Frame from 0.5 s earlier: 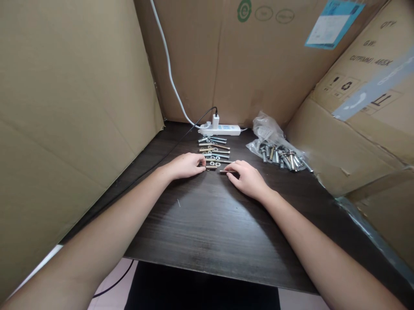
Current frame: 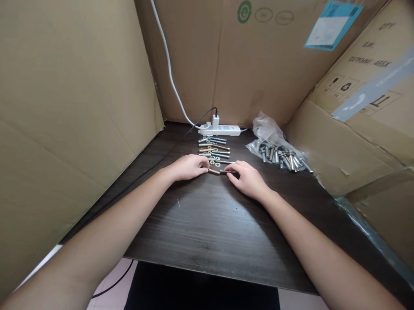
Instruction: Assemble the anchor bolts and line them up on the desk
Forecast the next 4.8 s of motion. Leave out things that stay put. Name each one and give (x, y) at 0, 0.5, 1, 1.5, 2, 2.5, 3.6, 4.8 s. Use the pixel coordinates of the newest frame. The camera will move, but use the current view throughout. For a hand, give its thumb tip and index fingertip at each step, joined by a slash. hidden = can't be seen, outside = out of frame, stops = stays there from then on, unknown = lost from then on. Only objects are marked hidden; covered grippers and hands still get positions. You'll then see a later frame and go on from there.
gold anchor bolt shaft: (227, 172) (224, 169) (222, 170) (225, 169) (229, 164) stops
gold anchor sleeve: (213, 171) (210, 166) (210, 167) (205, 165) hidden hidden hidden hidden
silver anchor bolt shaft: hidden hidden hidden hidden hidden (284, 153) (243, 154) (229, 169)
left hand: (209, 171)/(207, 170) (205, 167)/(204, 165) (209, 168)/(210, 166) (215, 180)/(218, 181) (210, 169)/(215, 172) (212, 167)/(215, 171) (219, 170)/(222, 156) (221, 170)/(225, 168)
right hand: (230, 174)/(226, 173) (232, 172)/(226, 171) (233, 171)/(229, 170) (232, 169)/(229, 166) (271, 153)/(267, 153) (283, 156)/(282, 150) (250, 157)/(252, 161) (228, 175)/(227, 176)

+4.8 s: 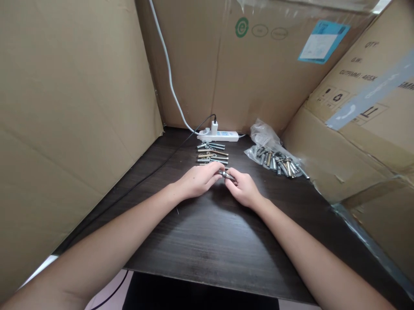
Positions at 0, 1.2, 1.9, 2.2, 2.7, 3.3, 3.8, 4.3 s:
left hand: (221, 177)/(224, 175) (226, 183)/(232, 179) (226, 179)/(219, 183) (224, 184)/(227, 180) (223, 180)/(223, 179) (224, 174)/(221, 180) (220, 177)/(224, 176) (221, 172)/(223, 176)
right hand: (227, 182)/(227, 184) (230, 181)/(237, 189) (226, 183)/(228, 189) (228, 182)/(227, 188) (224, 182)/(225, 183) (223, 182)/(223, 175) stops

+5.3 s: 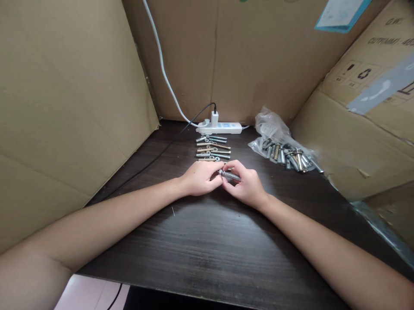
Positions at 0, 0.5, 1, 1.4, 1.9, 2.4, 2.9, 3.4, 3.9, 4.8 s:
left hand: (219, 178)/(222, 177) (222, 170)/(222, 176) (220, 177)/(226, 171) (223, 171)/(222, 177) (220, 176)/(225, 171) (224, 169)/(221, 176) (223, 171)/(221, 177) (219, 177)/(225, 172) (223, 171)/(220, 179) (222, 173)/(223, 176)

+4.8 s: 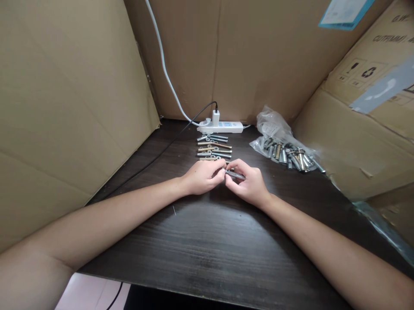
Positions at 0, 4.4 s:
silver anchor bolt shaft: (235, 175) (221, 167)
left hand: (223, 172)/(224, 176) (226, 163)/(223, 174)
right hand: (227, 177)/(228, 173) (261, 155)/(257, 153)

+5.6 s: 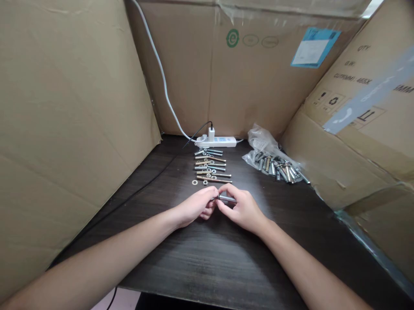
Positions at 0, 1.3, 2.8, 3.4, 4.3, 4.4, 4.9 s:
silver anchor bolt shaft: (227, 199) (227, 199) (215, 195) (215, 189) (221, 187) stops
silver anchor sleeve: hidden (213, 199) (198, 189) (202, 187) stops
left hand: (220, 191)/(216, 200) (220, 194)/(216, 200) (195, 190)/(192, 188) (196, 186)/(199, 185) (203, 190)/(211, 190) (202, 190)/(208, 191) (191, 182)/(195, 186)
right hand: (221, 202)/(218, 197) (218, 201)/(213, 194) (224, 194)/(219, 196) (224, 191)/(220, 188) (232, 188)/(227, 188) (232, 188)/(227, 188) (256, 172)/(251, 173)

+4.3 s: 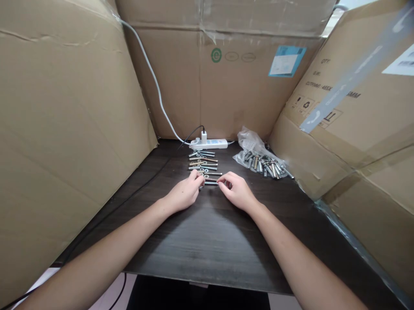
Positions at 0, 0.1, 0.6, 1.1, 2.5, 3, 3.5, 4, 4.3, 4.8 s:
gold anchor bolt with nut: hidden hidden hidden (276, 170) (211, 171) (207, 174) (211, 177) stops
left hand: (196, 188)/(203, 188) (195, 188)/(200, 189) (185, 181)/(188, 184) (182, 183)/(184, 187) (209, 149)/(208, 148) (204, 173)/(207, 172) (208, 177)/(211, 177) (212, 179)/(208, 188) (209, 177)/(209, 183) (210, 183)/(215, 180)
right hand: (221, 185)/(217, 185) (222, 184)/(218, 185) (242, 170)/(239, 171) (271, 170)/(274, 172) (211, 175)/(211, 173) (210, 178)/(210, 176) (211, 180)/(209, 182) (212, 179)/(209, 187) (211, 180)/(209, 188) (213, 178)/(213, 183)

